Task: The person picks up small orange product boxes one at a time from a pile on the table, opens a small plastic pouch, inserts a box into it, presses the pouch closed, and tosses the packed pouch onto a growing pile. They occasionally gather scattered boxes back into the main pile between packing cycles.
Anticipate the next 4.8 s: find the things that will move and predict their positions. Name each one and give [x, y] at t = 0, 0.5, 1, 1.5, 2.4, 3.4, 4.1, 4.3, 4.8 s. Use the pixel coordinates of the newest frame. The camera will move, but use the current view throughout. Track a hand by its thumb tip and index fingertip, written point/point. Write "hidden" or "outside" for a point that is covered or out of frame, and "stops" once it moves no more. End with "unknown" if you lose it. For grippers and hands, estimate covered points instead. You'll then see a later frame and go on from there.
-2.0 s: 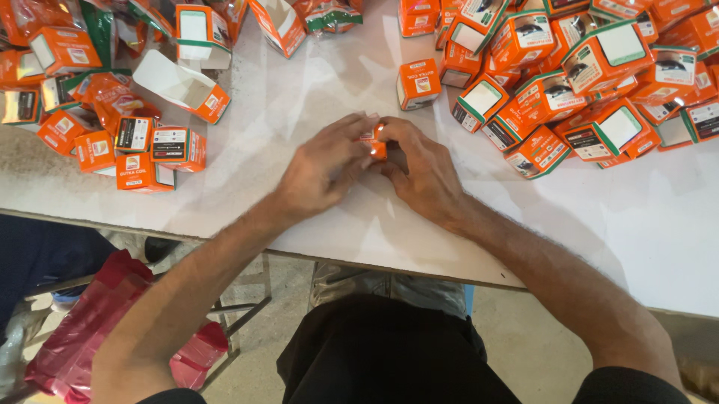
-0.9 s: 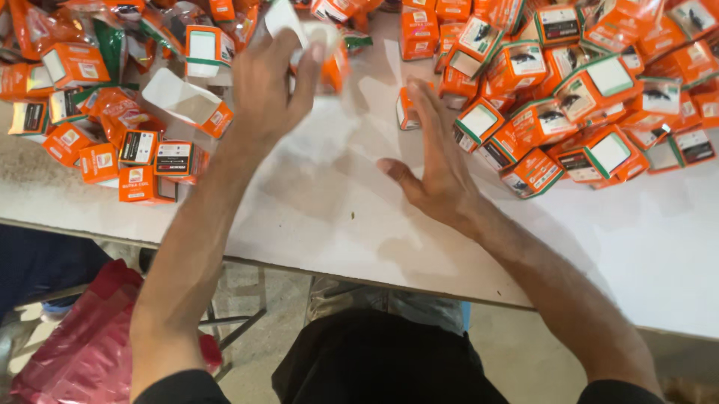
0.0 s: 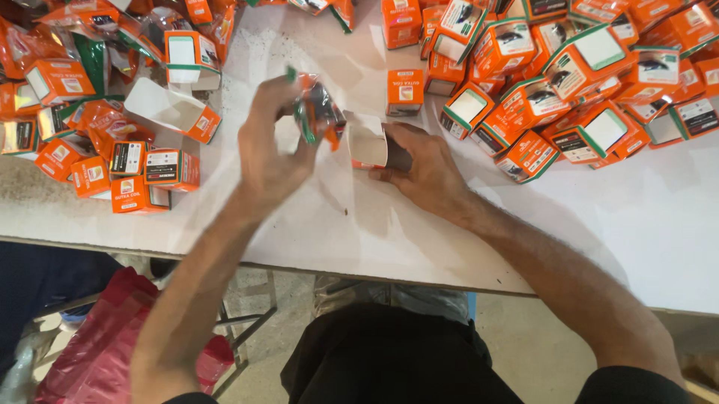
small orange product box: [185, 114] [185, 114] [185, 114] [185, 114] [185, 114] [367, 143] [375, 150] [379, 136] [377, 150]
orange and green plastic pouch: [317, 109] [365, 144] [368, 144] hidden hidden hidden hidden hidden hidden
orange and green plastic pouch: hidden hidden hidden hidden hidden hidden [326, 132] [357, 160] [380, 150]
left hand: [326, 128]/[314, 96] [363, 158]/[371, 143] [366, 132]/[369, 124] [367, 135]/[368, 122] [361, 173]/[367, 164] [256, 32]/[246, 13] [297, 117]/[295, 104] [317, 158]/[321, 143] [374, 151]/[369, 136]
right hand: [371, 176]/[376, 125] [371, 177]/[372, 131] [376, 169]/[379, 127] [375, 168]/[378, 137] [379, 167]/[387, 132] [359, 168]/[370, 122] [369, 182]/[380, 142] stops

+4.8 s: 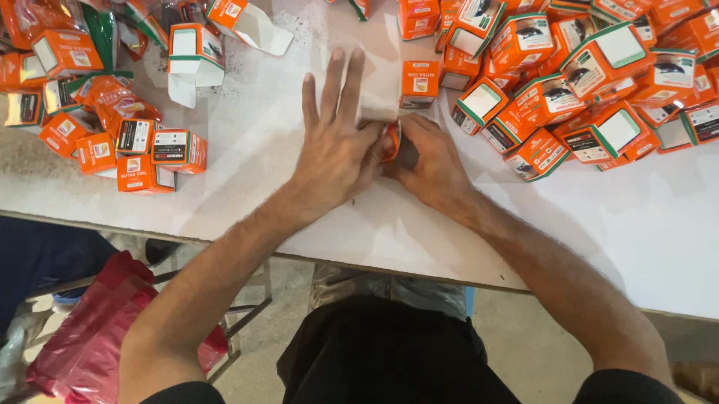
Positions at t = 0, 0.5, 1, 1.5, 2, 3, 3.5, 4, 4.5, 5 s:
small orange product box: [240, 19] [240, 19] [240, 19] [240, 19] [240, 19] [369, 126] [370, 130] [375, 138] [379, 148] [364, 140]
orange and green plastic pouch: hidden hidden hidden hidden hidden hidden [296, 28] [325, 97] [374, 147] [367, 136]
left hand: [382, 144]/[378, 129] [371, 130]/[373, 122] [366, 133]/[372, 127] [368, 160]/[375, 137] [355, 165]/[366, 136] unknown
right hand: [382, 168]/[388, 130] [377, 170]/[396, 114] [376, 171]/[380, 136] [378, 164]/[397, 132] [385, 158]/[382, 143] [365, 157]/[382, 93] [368, 164]/[382, 96] [371, 167]/[381, 124] [378, 165]/[381, 117] [373, 166]/[386, 110]

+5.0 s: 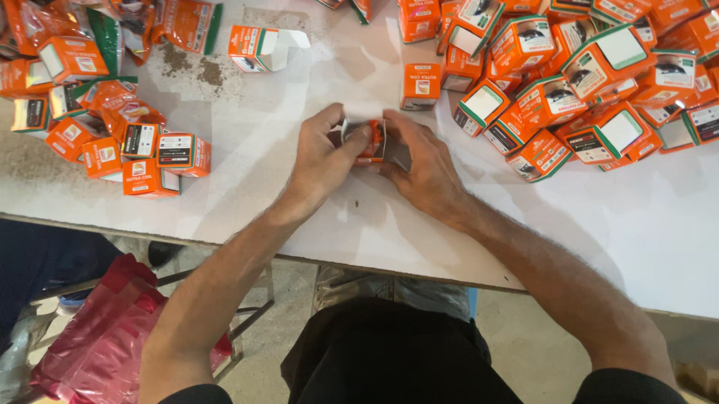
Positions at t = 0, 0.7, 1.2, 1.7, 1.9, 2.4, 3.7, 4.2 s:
small orange product box: [366, 143] [369, 142] [371, 142] [377, 150] [385, 112] hidden hidden hidden
small orange product box: [257, 48] [257, 48] [257, 48] [257, 48] [257, 48] [383, 117] [373, 133] [370, 135]
orange and green plastic pouch: [190, 25] [190, 25] [190, 25] [190, 25] [190, 25] [190, 25] [376, 140] [372, 136]
left hand: [362, 131]/[356, 117] [369, 135]/[365, 128] [367, 162]/[375, 135] [364, 177]/[370, 162] [330, 144]/[341, 108] [337, 143]/[353, 96] [370, 152]/[366, 138] [374, 132]/[362, 123]
right hand: [374, 168]/[388, 112] [377, 166]/[377, 134] [379, 166]/[394, 133] [381, 169]/[385, 135] [401, 132]/[414, 89] [372, 147]/[399, 82] [374, 170]/[375, 126] [376, 164]/[392, 116]

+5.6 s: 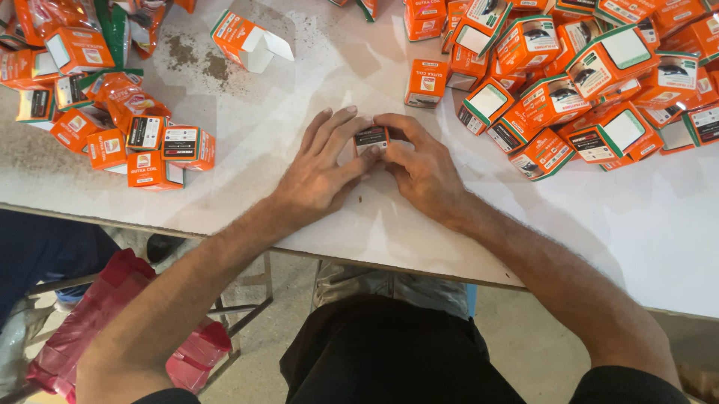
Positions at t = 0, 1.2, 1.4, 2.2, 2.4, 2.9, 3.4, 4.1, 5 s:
small orange product box: [243, 40] [372, 139] [374, 138] [380, 137] [377, 139] [372, 140] [377, 142] [382, 148] hidden
small orange product box: hidden hidden [352, 41] [352, 41] [352, 41] [352, 41] [352, 41] [352, 41] [415, 101]
orange and green plastic pouch: hidden hidden hidden [383, 145] [377, 140] [368, 135] hidden hidden hidden
left hand: [365, 177]/[378, 150] [269, 20]/[271, 17] unknown
right hand: [383, 164]/[385, 155] [365, 167]/[379, 118] [370, 165]/[381, 116] [380, 170]/[383, 126] [377, 171]/[386, 122] [380, 167]/[378, 127] [381, 166]/[397, 139] [384, 168]/[384, 141] [385, 144]/[398, 102]

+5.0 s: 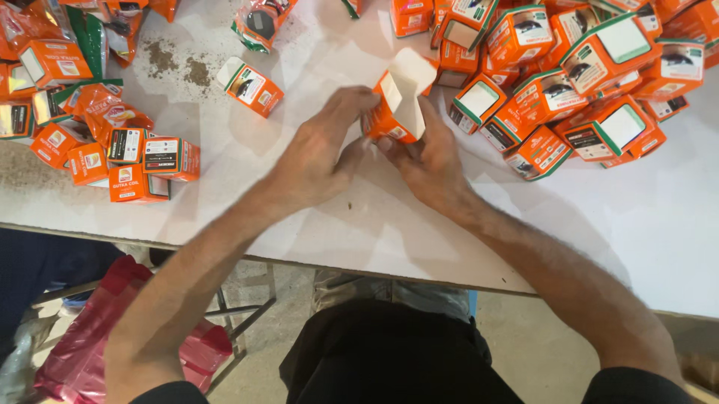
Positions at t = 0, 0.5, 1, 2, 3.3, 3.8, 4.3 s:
small orange product box: [399, 103] [383, 134] [385, 138] [376, 133] [373, 135] hidden hidden
small orange product box: [254, 89] [254, 89] [254, 89] [254, 89] [254, 89] [375, 117] [385, 121]
orange and green plastic pouch: [261, 22] [307, 17] [386, 133] [374, 128] hidden hidden hidden
orange and green plastic pouch: [353, 7] [353, 7] [353, 7] [353, 7] [353, 7] [353, 7] [357, 24]
left hand: [351, 134]/[361, 90] [319, 25]/outside [377, 154]/[385, 126] [357, 120]/[371, 120] [365, 172]/[379, 138] [341, 148]/[359, 107] [365, 9]/[362, 29]
right hand: [377, 144]/[388, 100] [375, 174]/[385, 126] [381, 166]/[388, 125] [383, 159]/[384, 120] [389, 157]/[386, 142] [361, 159]/[380, 91] [379, 151]/[394, 94]

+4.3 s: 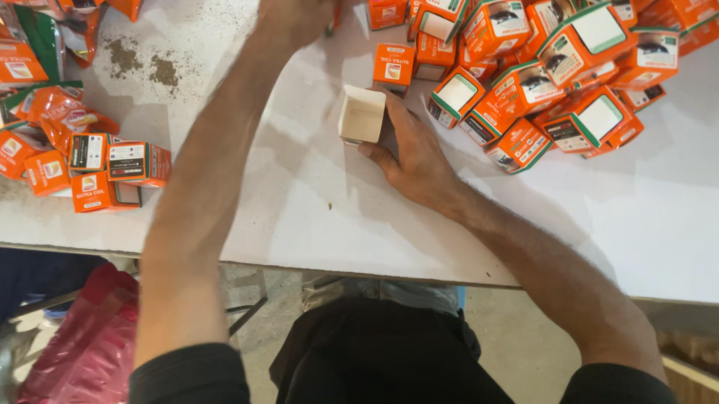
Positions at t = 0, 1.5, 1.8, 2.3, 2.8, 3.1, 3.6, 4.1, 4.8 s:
small orange product box: [363, 117] [341, 128] [342, 132] [347, 141] [346, 140] [343, 142] hidden hidden hidden
orange and green plastic pouch: [334, 16] [340, 125] [346, 126] hidden hidden hidden hidden hidden hidden
bunch of closed orange boxes: [99, 171] [99, 171] [99, 171] [99, 171] [99, 171] [99, 171] [99, 171] [164, 172] [186, 184]
bunch of closed orange boxes: [13, 137] [13, 137] [13, 137] [13, 137] [13, 137] [13, 137] outside outside [79, 184]
left hand: outside/[339, 21] [341, 113]/[333, 109] [331, 119]/[336, 120] [352, 159]/[352, 137] [341, 158]/[346, 150] [303, 176]/[308, 136] [77, 142]/outside [70, 181]/[40, 141] [94, 200]/[72, 142]
right hand: [360, 148]/[373, 88] [367, 157]/[352, 109] [364, 162]/[352, 119] [364, 158]/[379, 123] [364, 157]/[362, 128] [384, 151]/[373, 149] [312, 196]/[300, 124] [200, 246]/[139, 178] [194, 265]/[141, 202]

